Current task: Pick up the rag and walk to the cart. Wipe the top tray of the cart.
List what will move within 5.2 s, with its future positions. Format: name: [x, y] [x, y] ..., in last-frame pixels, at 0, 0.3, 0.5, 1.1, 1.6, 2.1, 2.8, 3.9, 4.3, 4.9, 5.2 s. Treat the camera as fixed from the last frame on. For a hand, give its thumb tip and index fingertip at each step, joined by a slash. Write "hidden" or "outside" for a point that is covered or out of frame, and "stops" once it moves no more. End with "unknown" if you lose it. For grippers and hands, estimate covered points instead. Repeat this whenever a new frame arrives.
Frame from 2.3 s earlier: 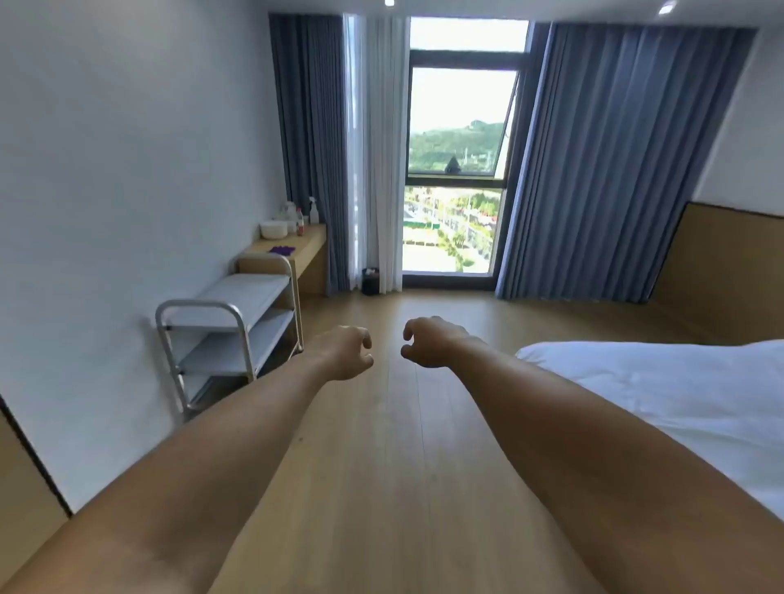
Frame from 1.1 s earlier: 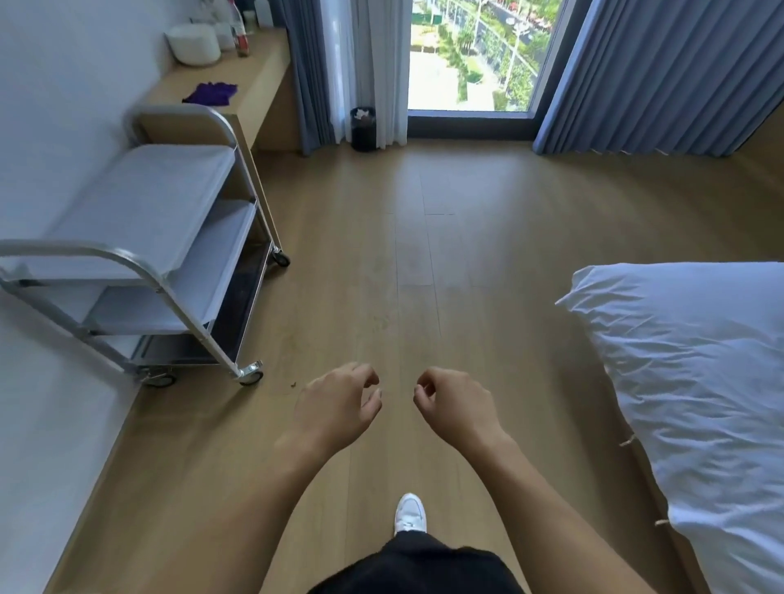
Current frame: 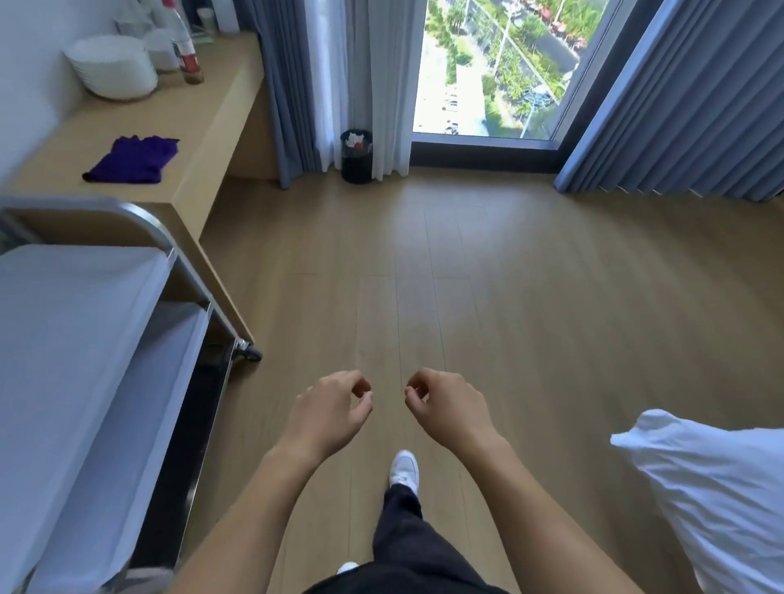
purple rag: [132, 160] [132, 160] [132, 160] [132, 160] [132, 160] [132, 160] [132, 160] [112, 220] [107, 328] outside outside
left hand: [371, 393]/[369, 394] [387, 270]/[386, 273] [388, 223]/[387, 226] [366, 122]/[366, 126] [345, 83]/[344, 88] [257, 85]/[259, 89] [151, 118]/[151, 124] [155, 223]/[155, 232] [158, 316]/[156, 332] outside outside
right hand: [411, 389]/[410, 390] [424, 276]/[423, 283] [423, 221]/[422, 230] [387, 130]/[387, 137] [363, 82]/[363, 89] [264, 76]/[265, 85] [147, 98]/[141, 108] [97, 191]/[81, 184] [89, 307]/[68, 302] outside outside

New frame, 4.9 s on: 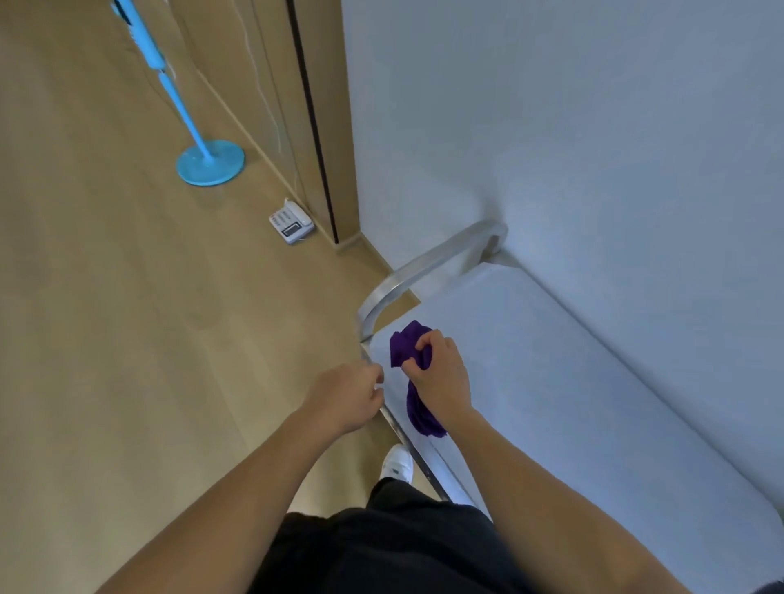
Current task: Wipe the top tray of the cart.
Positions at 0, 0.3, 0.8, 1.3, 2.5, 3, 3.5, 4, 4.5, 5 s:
purple rag: [419, 374] [429, 353] [437, 353] [438, 364] [435, 374] [435, 368] [460, 358] [475, 335] [483, 307] [497, 297]
left hand: [381, 381]/[381, 374] [394, 363]/[398, 353] [372, 372]/[387, 345] [368, 373]/[388, 344] [361, 380]/[385, 348] [340, 389]/[360, 364] [390, 375]/[407, 357] [431, 347]/[438, 325] stops
right hand: [408, 362]/[417, 349] [422, 341]/[431, 332] [415, 347]/[427, 321] [417, 354]/[426, 330] [415, 359]/[436, 340] [416, 352]/[431, 333] [442, 346]/[447, 323] [456, 324]/[457, 303] [469, 293]/[476, 273] [489, 279]/[503, 262]

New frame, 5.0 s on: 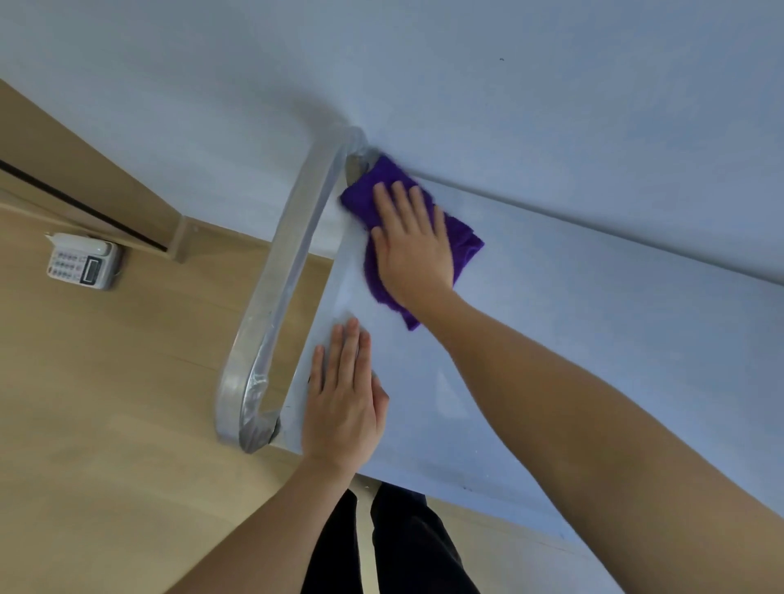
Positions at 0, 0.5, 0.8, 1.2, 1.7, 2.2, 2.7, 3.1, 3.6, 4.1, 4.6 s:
purple rag: [407, 239] [385, 277] [385, 254] [404, 246] [418, 327] [446, 335] [459, 339] [479, 414] [479, 422] [595, 455] [743, 504]
left hand: [366, 373]/[356, 331] [367, 374]/[357, 333] [366, 374]/[354, 332] [369, 374]/[358, 332] [374, 376]/[359, 333] [370, 377]/[359, 334] [372, 379]/[364, 334] [371, 379]/[366, 337] [395, 410]/[404, 365] [518, 491]/[528, 444] [595, 485]/[592, 447]
right hand: [382, 227]/[386, 187] [355, 286]/[340, 251] [349, 253]/[342, 216] [377, 234]/[379, 199] [395, 321]/[402, 281] [425, 319]/[447, 285] [440, 317]/[464, 286] [461, 389]/[485, 355] [457, 406]/[480, 371] [574, 437]/[594, 402] [723, 481]/[745, 446]

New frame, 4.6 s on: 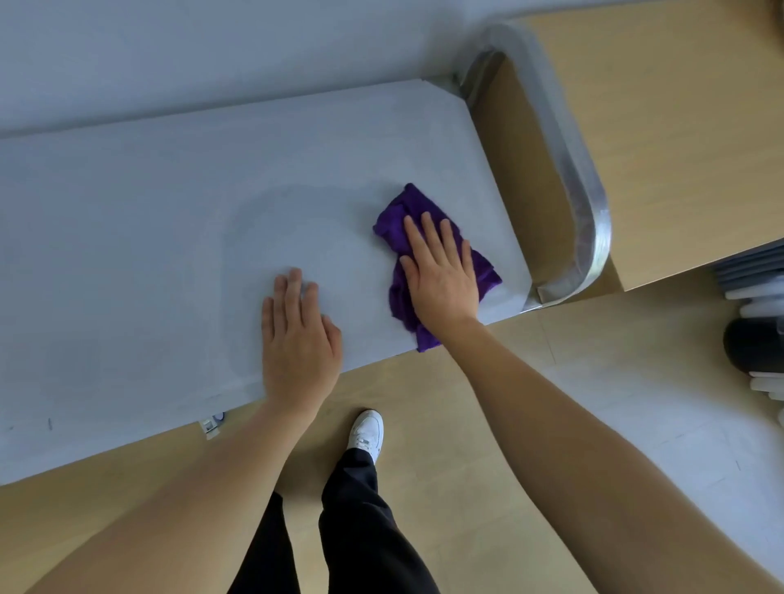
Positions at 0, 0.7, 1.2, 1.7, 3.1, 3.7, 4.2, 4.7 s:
purple rag: [432, 265] [443, 257] [391, 258] [480, 276] [350, 323] [156, 354] [164, 330] [174, 233]
left hand: [315, 320]/[306, 291] [321, 321]/[308, 292] [320, 322]/[309, 291] [322, 320]/[310, 292] [74, 398]/[67, 362] [24, 398]/[23, 362] [60, 392]/[47, 359] [113, 297]/[108, 267]
right hand: [410, 256]/[414, 221] [418, 250]/[425, 215] [362, 256]/[366, 217] [461, 270]/[485, 243] [325, 323]/[348, 285] [135, 358]/[144, 310] [135, 326]/[144, 282] [151, 232]/[148, 196]

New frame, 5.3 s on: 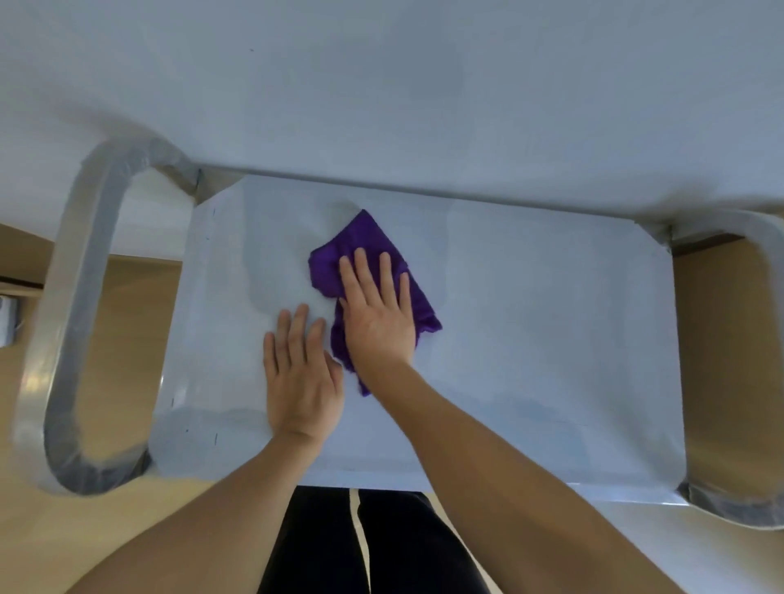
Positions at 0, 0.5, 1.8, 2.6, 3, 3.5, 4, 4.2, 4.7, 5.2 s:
purple rag: [371, 296] [365, 270] [612, 291] [656, 280] [637, 265] [643, 270] [625, 268] [649, 269] [642, 300] [667, 396]
left hand: [322, 355]/[312, 323] [324, 352]/[313, 323] [498, 347]/[489, 311] [497, 350]/[487, 311] [498, 350]/[490, 311] stops
right hand: [349, 303]/[352, 261] [339, 275]/[345, 234] [602, 283]/[610, 252] [648, 264]/[666, 239] [625, 243]/[650, 220] [632, 251]/[647, 225] [614, 253]/[625, 223] [642, 251]/[662, 225] [628, 285]/[647, 261] [652, 387]/[676, 364]

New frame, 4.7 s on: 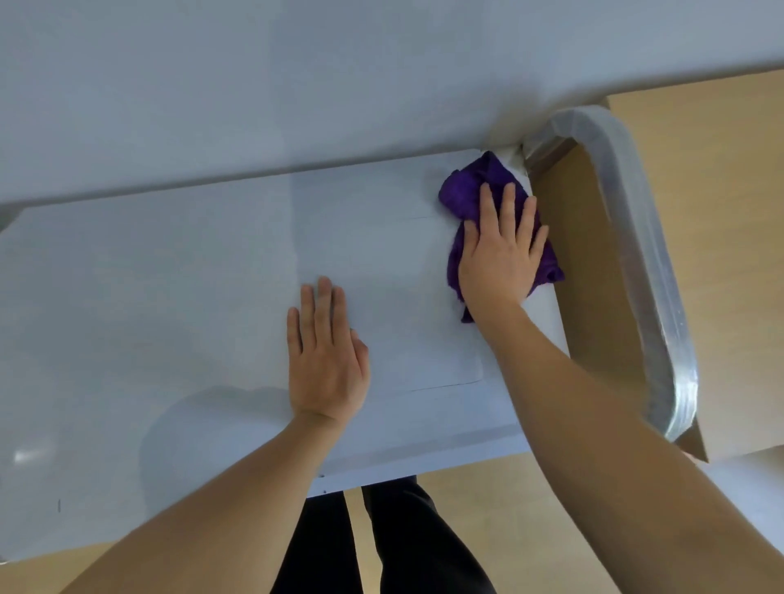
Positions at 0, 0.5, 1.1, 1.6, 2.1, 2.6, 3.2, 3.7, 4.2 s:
purple rag: [496, 236] [538, 332] [506, 259] [502, 218] [531, 407] [484, 399] [455, 338] [466, 281] [479, 223]
left hand: [344, 332]/[328, 292] [349, 331]/[333, 293] [353, 330]/[337, 292] [356, 331]/[341, 293] [360, 333]/[346, 295] [287, 352]/[284, 309] [268, 357]/[256, 312] stops
right hand: [475, 224]/[492, 192] [520, 327]/[543, 296] [479, 246]/[504, 216] [480, 210]/[498, 179] [510, 399]/[536, 371] [475, 375]/[506, 349] [431, 326]/[451, 287] [449, 265]/[472, 229] [470, 206]/[500, 178]

